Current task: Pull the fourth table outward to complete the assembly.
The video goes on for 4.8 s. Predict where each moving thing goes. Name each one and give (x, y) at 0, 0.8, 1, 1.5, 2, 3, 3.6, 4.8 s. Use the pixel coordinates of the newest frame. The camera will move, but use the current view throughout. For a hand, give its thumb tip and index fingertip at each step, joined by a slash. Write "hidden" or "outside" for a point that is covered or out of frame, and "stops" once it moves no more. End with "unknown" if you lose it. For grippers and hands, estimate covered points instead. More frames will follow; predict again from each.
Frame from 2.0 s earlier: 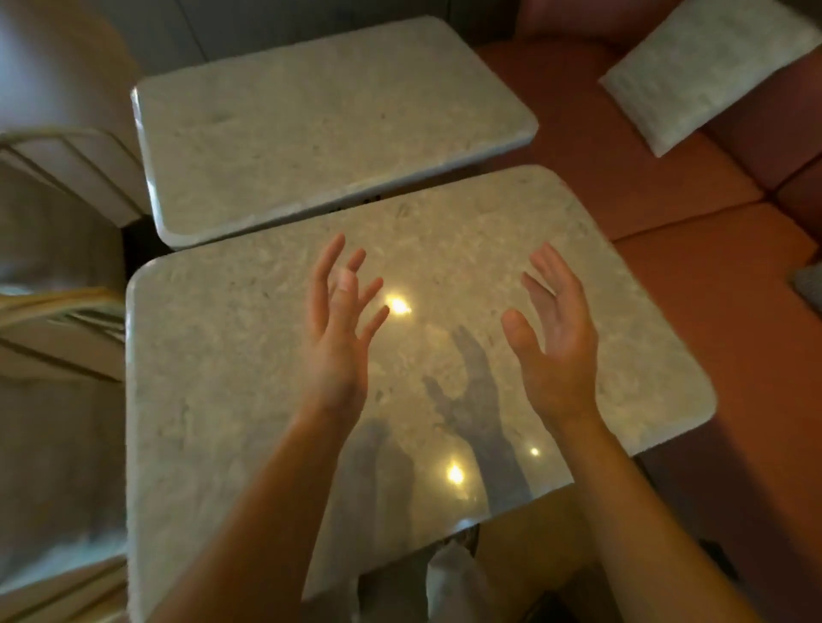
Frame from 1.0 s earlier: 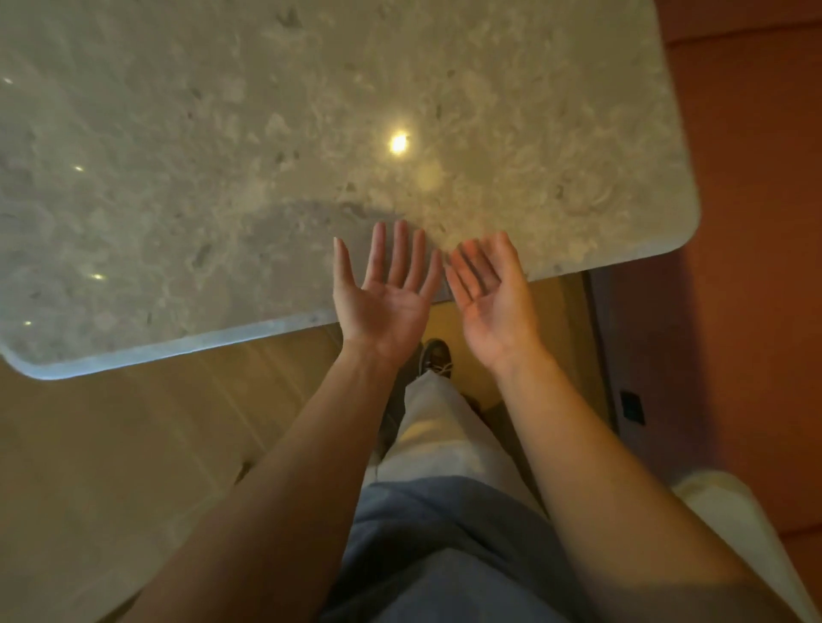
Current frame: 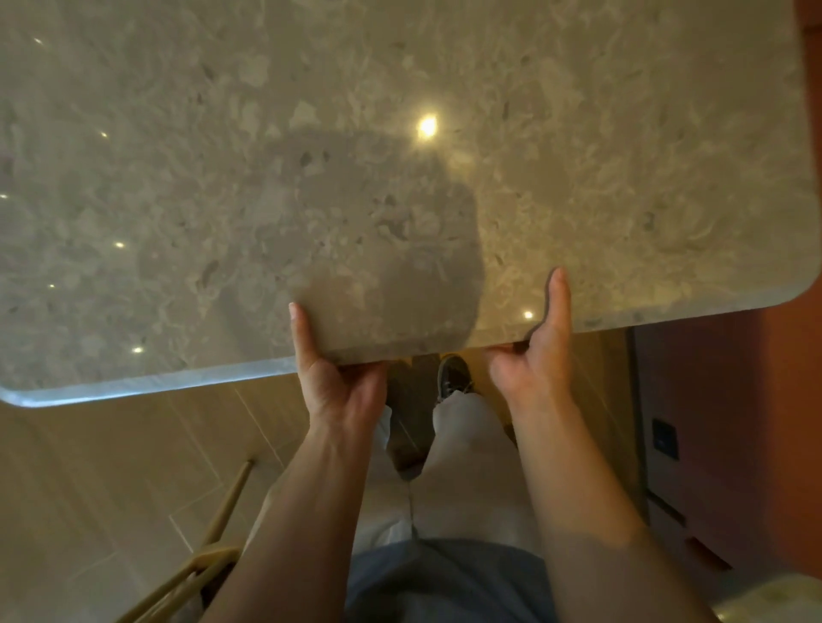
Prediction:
gray marble-top table: (375, 51) (373, 9) (371, 7) (372, 17) (371, 43) stops
left hand: (304, 299)/(345, 287) (320, 270)/(356, 256) (319, 272)/(353, 258) (318, 261)/(357, 260) (39, 327)/(25, 381) outside unknown
right hand: (550, 273)/(521, 268) (561, 224)/(534, 218) (560, 223)/(531, 222) (558, 215)/(522, 224) (269, 296)/(271, 322) outside outside unknown

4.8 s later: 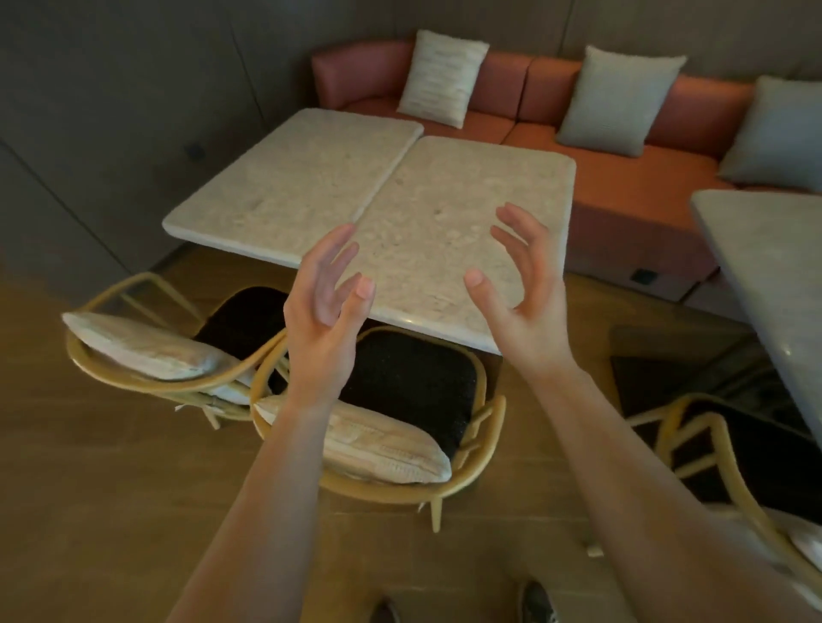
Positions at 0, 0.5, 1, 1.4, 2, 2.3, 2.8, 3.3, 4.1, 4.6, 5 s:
gray marble-top table: (452, 216) (452, 216) (452, 216) (452, 216) (462, 221) (465, 225) (467, 222) stops
left hand: (372, 274)/(352, 234) (323, 338)/(318, 267) (358, 262)/(348, 213) (404, 292)/(400, 256) (422, 332)/(429, 285) (410, 325)/(414, 282) stops
right hand: (466, 264)/(502, 214) (414, 321)/(485, 250) (392, 262)/(441, 227) (415, 278)/(447, 256) (422, 331)/(453, 296) stops

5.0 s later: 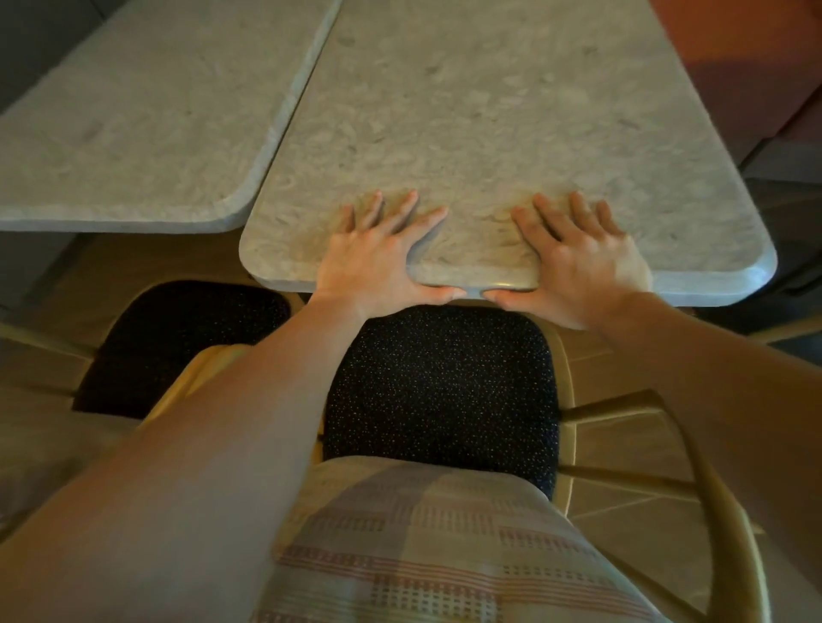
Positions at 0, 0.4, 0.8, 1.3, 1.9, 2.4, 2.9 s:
left hand: (466, 290)/(446, 197) (466, 286)/(446, 194) (466, 284)/(446, 193) (457, 256)/(440, 171) (459, 241)/(442, 160) stops
right hand: (484, 293)/(522, 211) (484, 289)/(516, 201) (482, 289)/(517, 201) (474, 258)/(510, 180) (474, 244)/(507, 169) stops

